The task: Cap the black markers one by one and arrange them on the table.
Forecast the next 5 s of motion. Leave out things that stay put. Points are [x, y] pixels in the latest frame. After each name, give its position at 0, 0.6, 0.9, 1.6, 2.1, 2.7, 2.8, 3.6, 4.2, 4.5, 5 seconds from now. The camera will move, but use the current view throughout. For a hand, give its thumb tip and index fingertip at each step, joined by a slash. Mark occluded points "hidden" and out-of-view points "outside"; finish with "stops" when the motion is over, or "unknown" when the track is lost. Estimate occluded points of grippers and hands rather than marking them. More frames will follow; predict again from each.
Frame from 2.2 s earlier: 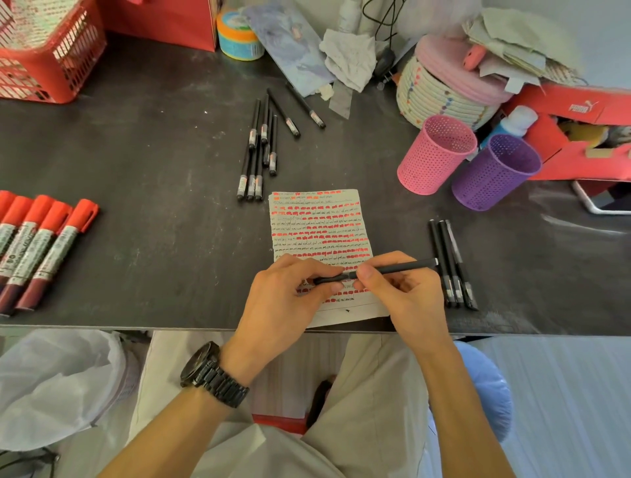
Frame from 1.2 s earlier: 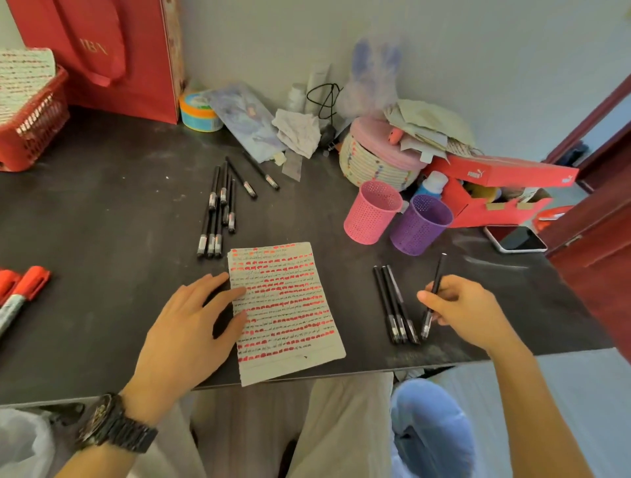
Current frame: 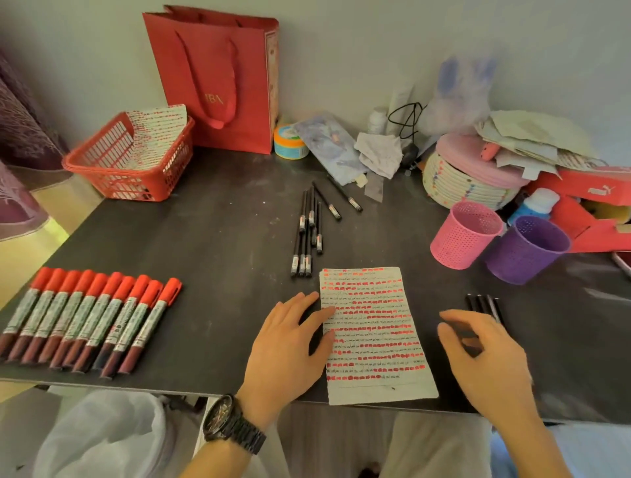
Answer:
black marker pen: [304, 211] [304, 211] [304, 211] [303, 190] [385, 326] [416, 419] [425, 413] [452, 352] stops
left hand: [332, 330]/[331, 303] [317, 274]/[315, 251] [312, 225]/[296, 218] [283, 208]/[291, 214] [341, 337]/[352, 367] [391, 424]/[368, 449] [398, 417]/[369, 447] [399, 378]/[370, 340] [397, 377]/[368, 346] [398, 376]/[369, 346] [397, 378]/[367, 355]
right hand: [440, 331]/[439, 319] [393, 341]/[393, 324] [394, 339]/[394, 322] [390, 339]/[391, 322] [436, 339]/[430, 327] [397, 407]/[384, 415] [411, 408]/[390, 407] [411, 331]/[428, 361] [417, 340]/[426, 360] stops

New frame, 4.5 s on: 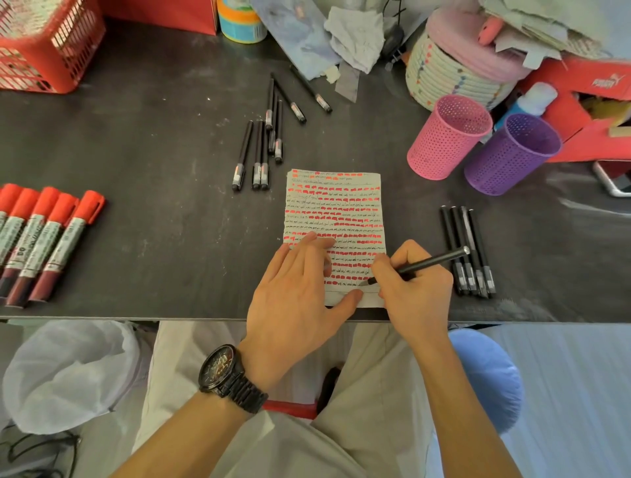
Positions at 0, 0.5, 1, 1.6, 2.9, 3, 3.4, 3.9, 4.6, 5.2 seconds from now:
black marker pen: [414, 267] [415, 268] [417, 266] [427, 254] [380, 256] [376, 258] [372, 256] [475, 243] [492, 256] [494, 256]
left hand: [359, 290]/[329, 262] [358, 292]/[327, 271] [358, 292]/[328, 263] [313, 236]/[326, 231] [337, 259]/[342, 244] [337, 260]/[344, 243] [336, 259]/[346, 241] [329, 256]/[332, 226] [323, 264]/[318, 233] [316, 265]/[310, 235]
right hand: [380, 254]/[389, 273] [380, 256]/[392, 276] [382, 251]/[393, 271] [395, 235]/[392, 247] [372, 248]/[361, 254] [365, 255]/[356, 249] [360, 256]/[350, 245] [459, 234]/[446, 250] [489, 244]/[488, 241] [375, 244]/[375, 228]

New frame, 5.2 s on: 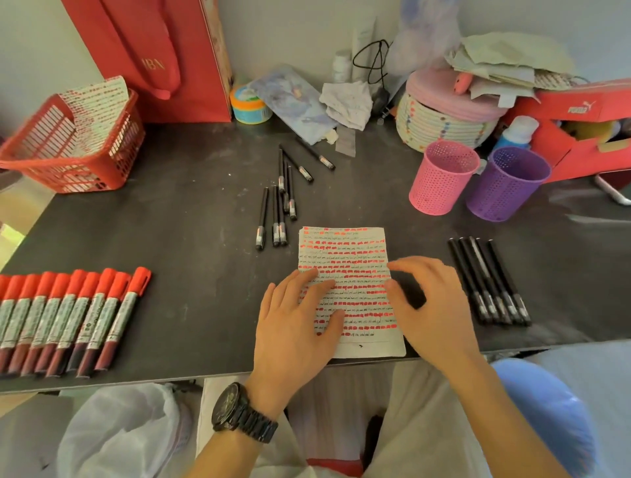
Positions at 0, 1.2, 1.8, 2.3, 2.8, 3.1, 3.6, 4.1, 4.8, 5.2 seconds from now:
black marker pen: [262, 218] [240, 214] [318, 274] [372, 367] [386, 371] [459, 312] [435, 286] [426, 296] stops
left hand: [339, 310]/[331, 282] [237, 224]/[232, 229] [278, 296]/[297, 313] [342, 367]/[346, 374] [354, 378]/[332, 405] [365, 352]/[338, 342] [375, 331]/[349, 317] stops
right hand: [391, 284]/[389, 269] [365, 292]/[364, 273] [386, 274]/[385, 267] [352, 373]/[340, 364] [364, 372]/[353, 367] [435, 303]/[431, 308] [392, 276]/[400, 293] [390, 291]/[403, 310] stops

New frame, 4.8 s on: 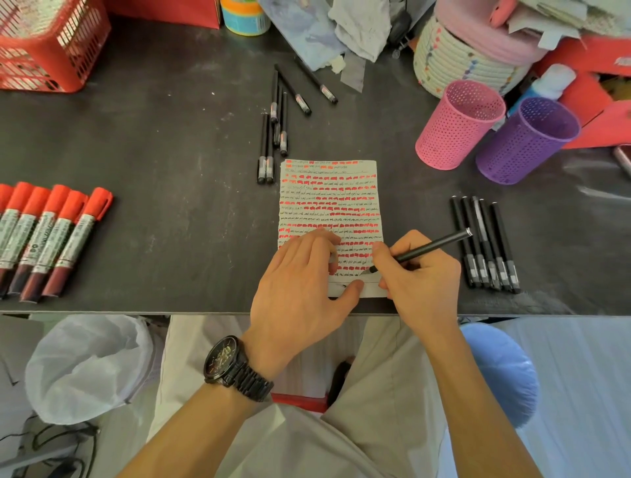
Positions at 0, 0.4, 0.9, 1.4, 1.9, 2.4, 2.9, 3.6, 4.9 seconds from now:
black marker pen: [415, 253] [417, 252] [418, 253] [435, 245] [437, 241] [416, 240] [401, 243] [380, 246] [460, 228]
left hand: [360, 281]/[333, 267] [360, 282]/[333, 268] [360, 282]/[332, 270] [360, 282]/[334, 268] [298, 207]/[312, 210] [318, 236]/[326, 217] [320, 239]/[327, 223] [326, 249]/[332, 233] [323, 243]/[319, 215]
right hand: [377, 242]/[387, 262] [379, 243]/[388, 261] [380, 244]/[389, 264] [390, 229]/[399, 255] [415, 231]/[406, 232] [407, 233]/[395, 233] [396, 242]/[389, 231] [379, 246]/[377, 237] [441, 225]/[432, 226]

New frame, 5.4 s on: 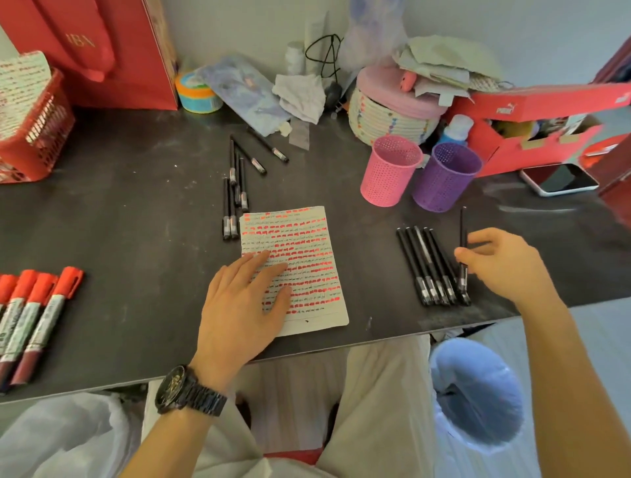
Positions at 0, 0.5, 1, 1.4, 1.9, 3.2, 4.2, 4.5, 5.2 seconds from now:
black marker pen: [463, 255] [462, 262] [450, 261] hidden hidden hidden hidden hidden hidden
black marker pen: [226, 209] [226, 209] [226, 209] [226, 209] [226, 209] [266, 281] [326, 357] [348, 341] [381, 273]
left hand: [285, 289]/[281, 265] [284, 289]/[279, 267] [287, 287]/[280, 267] [283, 289]/[279, 267] [231, 232]/[222, 221] [230, 302]/[230, 354] [304, 348]/[304, 408] [316, 351]/[288, 390] [334, 321]/[307, 273]
right hand: [453, 248]/[464, 242] [452, 253]/[452, 245] [447, 255]/[448, 252] [406, 249]/[407, 242] [312, 276]/[316, 255] [325, 273]/[312, 265] [304, 361]/[294, 349] [324, 346]/[313, 344] [343, 264]/[347, 278]

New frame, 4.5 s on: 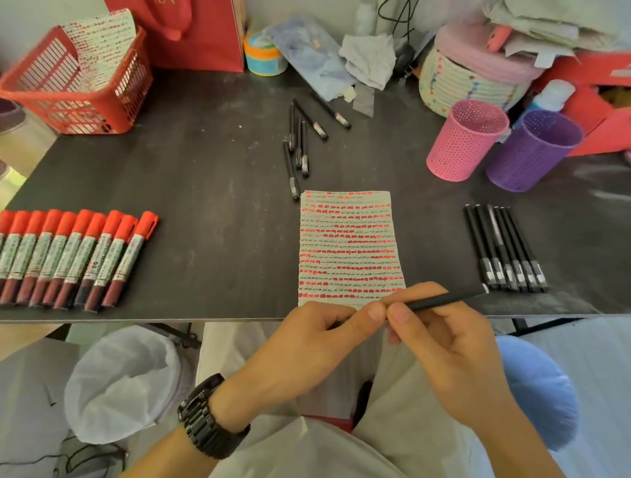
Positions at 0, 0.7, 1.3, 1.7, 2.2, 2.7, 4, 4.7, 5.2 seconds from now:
black marker pen: [419, 305] [452, 246] [437, 255] [435, 257] [435, 257] [436, 257] [459, 247] [456, 249] [442, 249]
paper sheet with red and black scribbles: [350, 252] [349, 240] stops
left hand: [385, 310]/[344, 348] [390, 291]/[365, 241] [390, 291]/[362, 249] [391, 291]/[361, 250] [390, 292]/[359, 263] [389, 292]/[360, 257] [375, 271]/[364, 257] [366, 267]/[364, 256] [368, 270]/[366, 252]
right hand: [391, 307]/[379, 304] [408, 233]/[411, 248] [401, 249]/[411, 269] [397, 253]/[408, 272] [397, 254]/[408, 272] [397, 253]/[407, 271] [413, 231]/[421, 252] [427, 234]/[415, 245] [420, 240]/[416, 251]

